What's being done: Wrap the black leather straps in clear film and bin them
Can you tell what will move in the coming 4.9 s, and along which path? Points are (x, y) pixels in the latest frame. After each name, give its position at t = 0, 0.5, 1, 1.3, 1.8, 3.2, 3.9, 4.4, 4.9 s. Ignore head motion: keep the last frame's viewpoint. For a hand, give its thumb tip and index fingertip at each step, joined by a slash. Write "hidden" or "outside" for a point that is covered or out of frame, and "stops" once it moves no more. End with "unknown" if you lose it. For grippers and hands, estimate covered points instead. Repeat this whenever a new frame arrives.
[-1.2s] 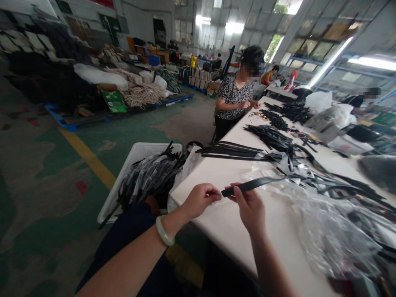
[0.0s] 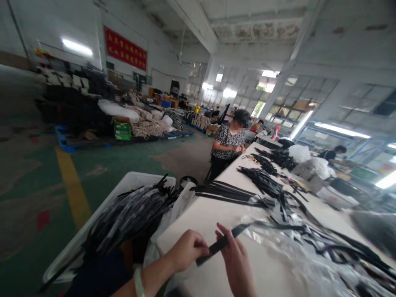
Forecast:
black leather strap: (263, 224) (265, 239) (265, 256) (262, 249) (257, 254) (259, 264) (259, 259) (248, 269) (243, 274)
clear film sleeve: (202, 260) (194, 271) (194, 277) (196, 282) (207, 270) (199, 280) (191, 285) hidden hidden
left hand: (209, 254)/(208, 256) (206, 261)/(205, 264) (206, 269)/(205, 269) (210, 277)/(212, 270) (207, 288)/(213, 245) (210, 291)/(216, 260) (212, 289)/(220, 259) outside/(214, 266) (205, 296)/(210, 267)
right hand: (225, 238)/(216, 230) (218, 256)/(210, 245) (237, 253)/(218, 243) (246, 245)/(225, 234) (244, 244)/(224, 236) (219, 264)/(221, 269) (226, 258)/(228, 263) unknown

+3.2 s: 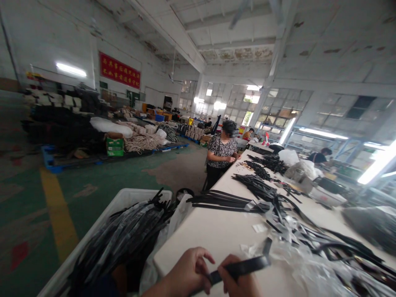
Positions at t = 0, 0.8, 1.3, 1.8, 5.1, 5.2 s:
black leather strap: (254, 264) (253, 257) (244, 269) (239, 274) (230, 284) (225, 283)
clear film sleeve: (199, 288) (191, 291) hidden hidden hidden (205, 287)
left hand: (210, 296)/(214, 266) (211, 292)/(218, 263) outside/(213, 271) outside/(208, 273) (210, 283)/(208, 294) (208, 282)/(205, 296)
right hand: (217, 268)/(219, 275) (223, 261)/(226, 267) unknown

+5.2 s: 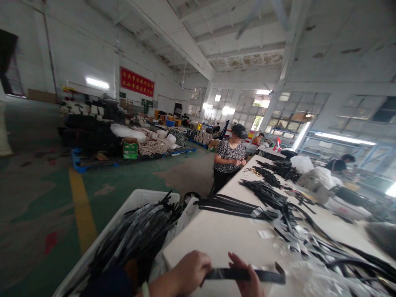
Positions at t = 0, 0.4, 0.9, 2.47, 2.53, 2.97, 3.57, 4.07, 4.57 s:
black leather strap: (226, 274) (236, 289) outside outside outside (271, 267) (262, 262) (200, 259) (197, 252)
clear film sleeve: (207, 276) hidden hidden hidden hidden (215, 271) (225, 256) (195, 258) (194, 253)
left hand: (210, 271)/(208, 283) (230, 283)/outside outside outside outside (174, 294)/outside (188, 249)/(183, 250) (181, 252)/(179, 256) (188, 254)/(183, 259)
right hand: (247, 264)/(229, 257) (245, 284)/(233, 261) outside/(249, 296) outside/(229, 291) outside/(228, 295) (338, 253)/(321, 250) (307, 254)/(299, 257) (208, 262)/(206, 263) (213, 254)/(211, 260)

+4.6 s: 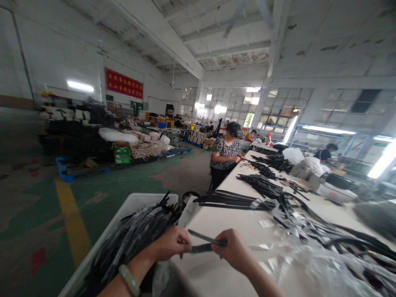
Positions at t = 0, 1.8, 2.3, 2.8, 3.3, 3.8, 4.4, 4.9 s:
black leather strap: (202, 247) (165, 248) (130, 232) hidden hidden hidden hidden hidden
clear film sleeve: (199, 248) (157, 250) (127, 235) hidden hidden hidden hidden hidden
clear film sleeve: hidden hidden hidden (269, 260) (269, 260) (235, 276) outside (178, 253)
right hand: (218, 247)/(216, 253) (216, 221)/(210, 228) (166, 197)/(167, 200) outside/(256, 280) outside/(255, 282) (282, 260)/(282, 249) (217, 212)/(218, 205) (206, 285)/(206, 254)

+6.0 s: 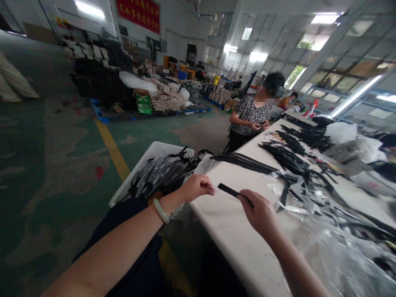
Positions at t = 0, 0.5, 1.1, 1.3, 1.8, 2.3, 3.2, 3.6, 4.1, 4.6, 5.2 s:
black leather strap: (283, 198) (280, 205) (262, 203) (237, 207) (227, 208) (220, 208) (235, 216) (251, 217) (254, 223) (253, 225) (151, 194)
clear film sleeve: (183, 211) (185, 214) (181, 194) (174, 191) (173, 196) (181, 217) (224, 212) (249, 216) (264, 231) (259, 228) (151, 194)
left hand: (216, 194)/(214, 193) (218, 200)/(216, 198) (214, 204)/(214, 207) (216, 204)/(216, 208) (219, 206)/(216, 210) (219, 207)/(213, 214) (212, 211)/(206, 213) (207, 215)/(209, 217) (222, 227)/(222, 227) (217, 205)/(215, 206) unknown
right hand: (242, 198)/(239, 196) (235, 204)/(233, 203) (229, 212)/(233, 212) (234, 209)/(237, 213) (234, 210)/(236, 207) (259, 207)/(250, 202) unknown

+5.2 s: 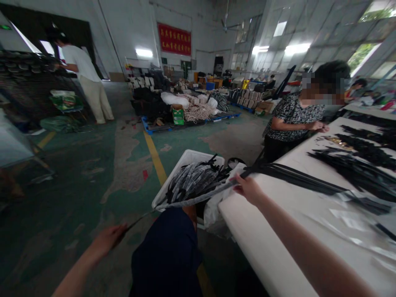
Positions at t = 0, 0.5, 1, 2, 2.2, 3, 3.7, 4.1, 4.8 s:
clear film sleeve: hidden hidden (385, 283) outside outside (228, 236) (234, 234) (230, 225) (222, 229)
right hand: (236, 173)/(233, 180) (261, 190)/(268, 178) outside/(291, 262) (322, 258)/(305, 266) (268, 259)/(256, 277) (247, 204)/(247, 203) (252, 204)/(253, 207) (252, 200)/(254, 201) (271, 230)/(268, 211)

